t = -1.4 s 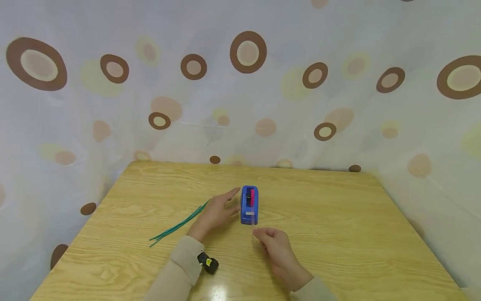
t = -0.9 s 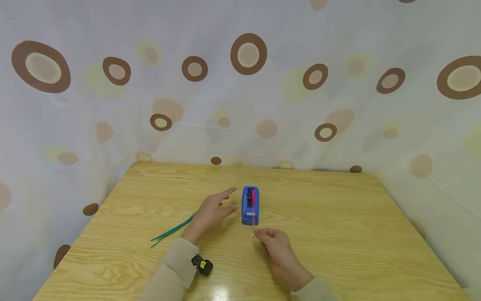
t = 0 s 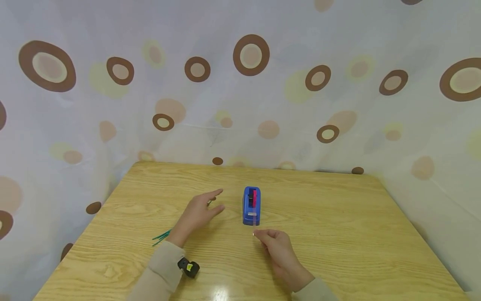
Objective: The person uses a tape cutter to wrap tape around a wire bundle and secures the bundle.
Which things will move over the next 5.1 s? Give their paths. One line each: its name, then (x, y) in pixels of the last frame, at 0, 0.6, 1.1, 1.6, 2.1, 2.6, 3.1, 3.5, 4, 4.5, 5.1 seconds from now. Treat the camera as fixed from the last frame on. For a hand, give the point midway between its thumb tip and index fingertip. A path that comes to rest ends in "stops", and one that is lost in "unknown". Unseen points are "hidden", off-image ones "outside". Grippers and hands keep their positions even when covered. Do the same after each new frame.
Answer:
green wire bundle: (167, 234) (167, 234) (167, 234) (167, 234) (167, 234) (167, 234) (167, 234) (167, 234) (184, 221) (188, 217) (188, 224)
left hand: (230, 196) (220, 197) (211, 202) (203, 205) (198, 210) (195, 215) (193, 218) (194, 220) (194, 221) stops

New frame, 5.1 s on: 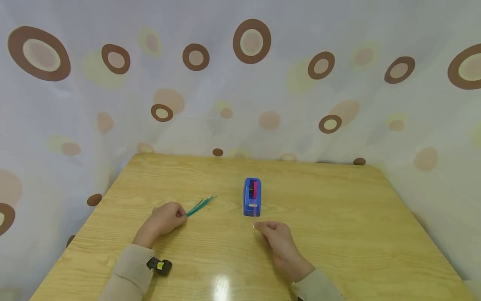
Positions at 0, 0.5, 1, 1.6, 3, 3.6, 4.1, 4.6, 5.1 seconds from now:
green wire bundle: (186, 215) (185, 219) (187, 216) (188, 213) (191, 210) (198, 211) (205, 215) (218, 218) (227, 218)
left hand: (193, 216) (192, 216) (193, 217) (192, 215) (195, 211) (199, 209) (204, 211) (212, 212) (222, 213)

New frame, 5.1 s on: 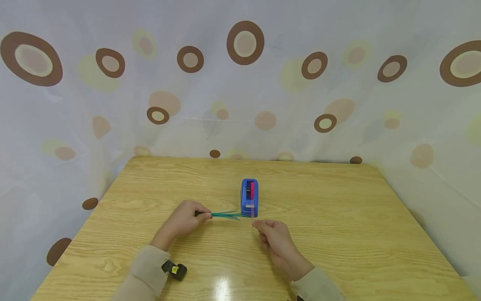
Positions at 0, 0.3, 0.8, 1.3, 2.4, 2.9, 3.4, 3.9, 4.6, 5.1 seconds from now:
green wire bundle: (210, 215) (213, 215) (220, 215) (226, 215) (242, 218) (247, 219) stops
left hand: (218, 213) (222, 214) (227, 214) (233, 214) (248, 218) (253, 219) (255, 218) stops

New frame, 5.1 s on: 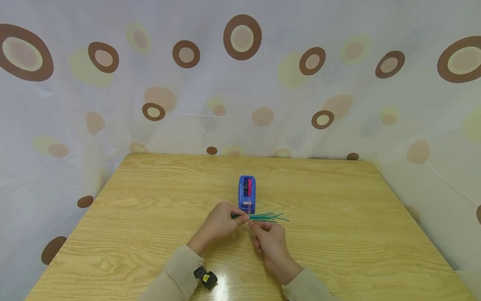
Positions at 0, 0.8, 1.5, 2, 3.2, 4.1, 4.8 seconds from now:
right hand: (254, 220) (255, 221) (255, 204) (258, 196) (256, 204) (254, 214) (252, 216)

